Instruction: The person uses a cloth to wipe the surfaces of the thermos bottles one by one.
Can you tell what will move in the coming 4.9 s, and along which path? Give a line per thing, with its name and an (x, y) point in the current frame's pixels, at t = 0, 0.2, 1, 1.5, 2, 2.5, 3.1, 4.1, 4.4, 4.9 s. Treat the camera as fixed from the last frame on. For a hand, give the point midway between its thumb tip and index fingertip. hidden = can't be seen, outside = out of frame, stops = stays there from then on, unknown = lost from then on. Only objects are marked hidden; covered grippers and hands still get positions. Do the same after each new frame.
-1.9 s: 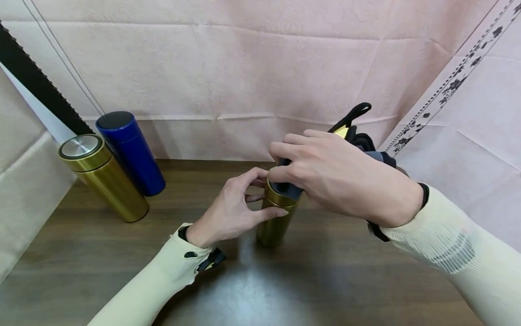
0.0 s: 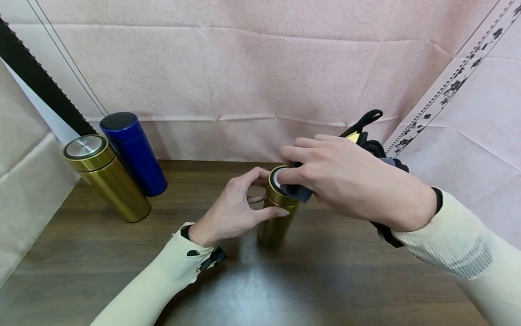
dark gray cloth: (301, 192) (292, 190) (291, 176) (302, 175) (309, 183) (298, 191) (286, 182) (294, 172) (302, 172) (311, 181)
right hand: (300, 182) (295, 180) (291, 165) (308, 169) (310, 176) (296, 185) (286, 170) (300, 168) (307, 169) (313, 177)

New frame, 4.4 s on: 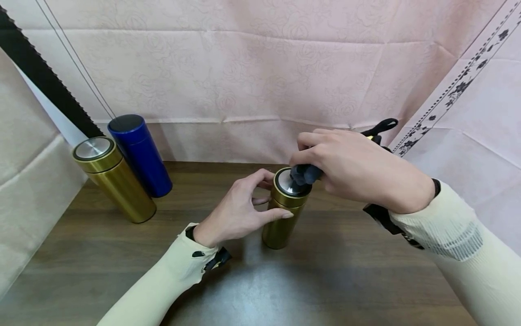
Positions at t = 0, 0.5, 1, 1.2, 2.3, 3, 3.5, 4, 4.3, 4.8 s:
dark gray cloth: (306, 174) (315, 183) (310, 192) (298, 192) (300, 174) (312, 187) (309, 192) (339, 178) (338, 185) (335, 188)
right hand: (311, 171) (318, 178) (308, 186) (300, 185) (310, 168) (316, 181) (308, 185) (319, 153) (322, 154) (333, 151)

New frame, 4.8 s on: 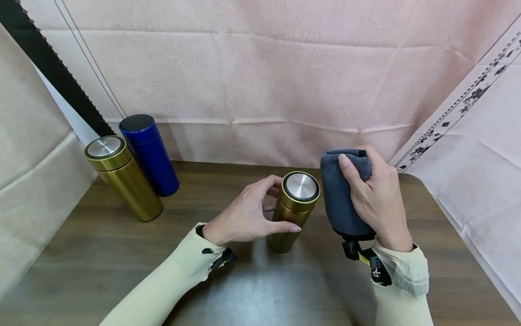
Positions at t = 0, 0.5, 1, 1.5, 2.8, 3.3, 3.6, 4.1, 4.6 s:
gold thermos bottle: (292, 213) (291, 212) (284, 208) (277, 204) stops
dark gray cloth: (343, 194) (344, 196) (338, 191) (323, 196) (309, 208) (299, 228) (292, 242) (289, 249) (309, 228)
left hand: (293, 209) (292, 210) (285, 204) (278, 201) (281, 180) stops
right hand: (342, 156) (330, 168) (335, 161) (323, 178) (302, 214) (290, 230) (290, 242) (288, 248) (294, 225)

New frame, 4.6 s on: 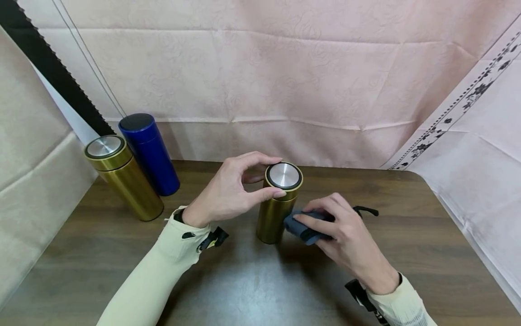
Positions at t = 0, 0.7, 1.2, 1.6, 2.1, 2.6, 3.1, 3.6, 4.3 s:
dark gray cloth: (309, 227) (300, 218) (287, 232) (282, 240) (280, 250) (282, 251) (283, 226) (284, 215) (263, 236)
right hand: (295, 224) (288, 218) (283, 233) (279, 245) (280, 253) (280, 250) (286, 220) (264, 214) (256, 238)

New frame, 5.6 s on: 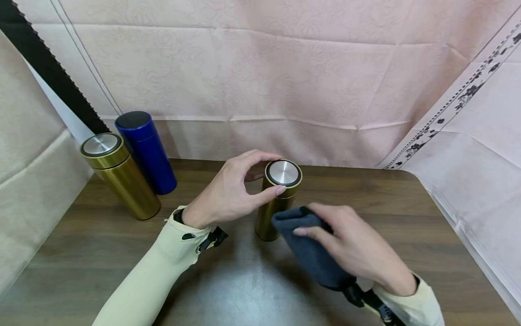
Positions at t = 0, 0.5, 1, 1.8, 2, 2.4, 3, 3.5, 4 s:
dark gray cloth: (313, 248) (328, 207) (321, 199) (306, 229) (303, 236) (307, 226) (312, 191) (306, 213) hidden
right hand: (295, 227) (329, 170) (309, 169) (284, 200) (281, 208) (286, 196) (302, 154) (281, 173) unknown

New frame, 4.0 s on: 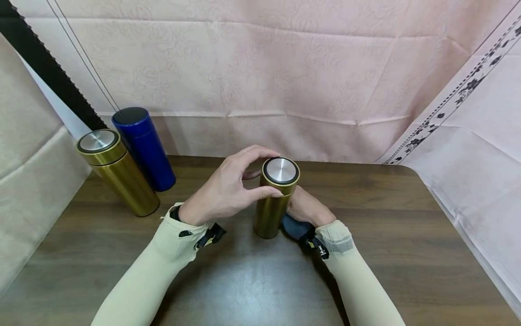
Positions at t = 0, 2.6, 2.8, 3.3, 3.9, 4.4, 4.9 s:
gold thermos bottle: (275, 199) (275, 200) (274, 200) (274, 199) (275, 200) (274, 191) (252, 152)
dark gray cloth: hidden hidden (303, 221) (317, 202) (321, 202) (324, 203) (324, 207)
left hand: (281, 176) (281, 178) (280, 177) (278, 181) (279, 195) (277, 184) (249, 146)

